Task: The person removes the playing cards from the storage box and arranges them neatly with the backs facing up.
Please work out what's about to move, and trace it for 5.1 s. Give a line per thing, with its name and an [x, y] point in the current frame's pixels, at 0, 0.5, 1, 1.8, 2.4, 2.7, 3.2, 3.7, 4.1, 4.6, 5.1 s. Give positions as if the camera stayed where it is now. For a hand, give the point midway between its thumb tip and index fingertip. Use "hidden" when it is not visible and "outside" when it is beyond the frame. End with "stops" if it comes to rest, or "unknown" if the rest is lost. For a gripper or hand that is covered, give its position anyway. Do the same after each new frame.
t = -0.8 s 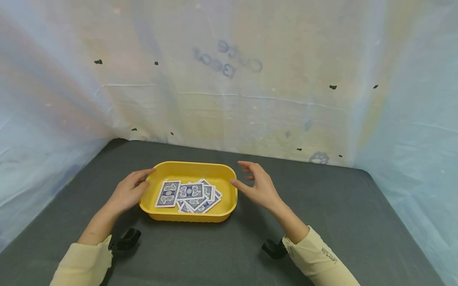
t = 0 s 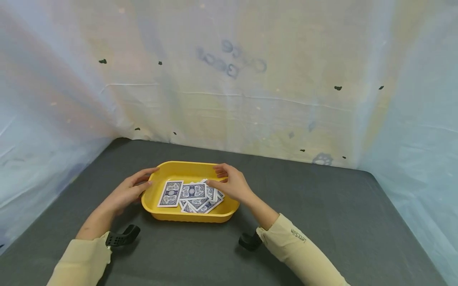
blue-backed playing card: [193, 191] [193, 191] [192, 192] [198, 191] [206, 182] [213, 179] [229, 173] [249, 165] [253, 164] [253, 167] [254, 170]
right hand: [206, 176] [195, 183] [194, 191] [203, 189] [210, 177] [216, 174] [233, 169] [252, 162] [257, 161] [256, 163] [257, 167]

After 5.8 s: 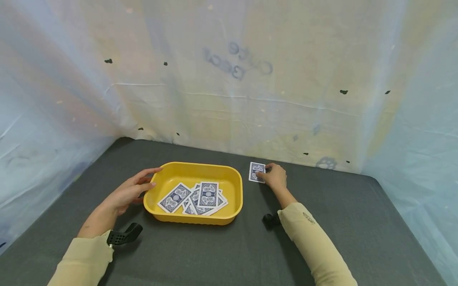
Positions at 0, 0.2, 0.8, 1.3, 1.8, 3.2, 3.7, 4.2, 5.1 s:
blue-backed playing card: [208, 195] [208, 195] [208, 195] [208, 195] [208, 195] [209, 194] [210, 191] [213, 182] [238, 170]
right hand: [260, 170] [258, 169] [246, 162] [230, 164] [214, 171] [206, 194] [208, 189] [212, 177] [239, 165]

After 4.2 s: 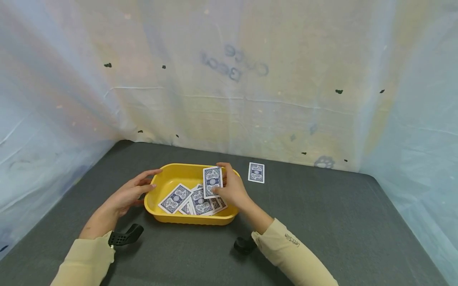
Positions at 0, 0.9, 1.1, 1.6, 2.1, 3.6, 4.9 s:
blue-backed playing card: [213, 183] [237, 171] [246, 168] [259, 167] [268, 169] [277, 176] [277, 175]
right hand: [211, 177] [238, 165] [248, 164] [260, 163] [270, 166] [274, 175] [240, 161]

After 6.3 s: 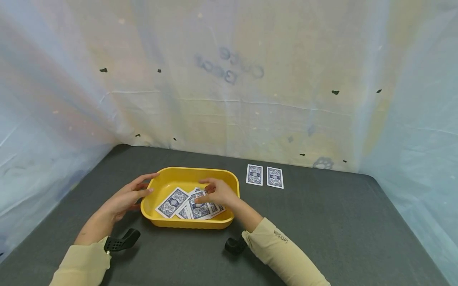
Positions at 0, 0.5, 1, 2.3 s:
blue-backed playing card: [200, 205] [200, 204] [201, 200] [205, 180]
right hand: [193, 192] [194, 203] [196, 199] [203, 174]

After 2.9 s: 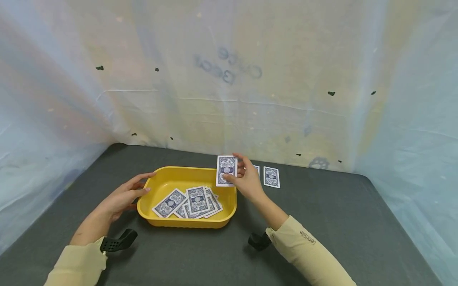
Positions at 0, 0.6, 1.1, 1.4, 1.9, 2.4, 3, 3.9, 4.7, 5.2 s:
blue-backed playing card: [227, 171] [252, 169] [270, 169] [278, 170] [288, 172] [292, 176] [293, 180] stops
right hand: [225, 165] [251, 163] [270, 163] [279, 164] [289, 166] [294, 171] [294, 176] [292, 179] [268, 161] [242, 160]

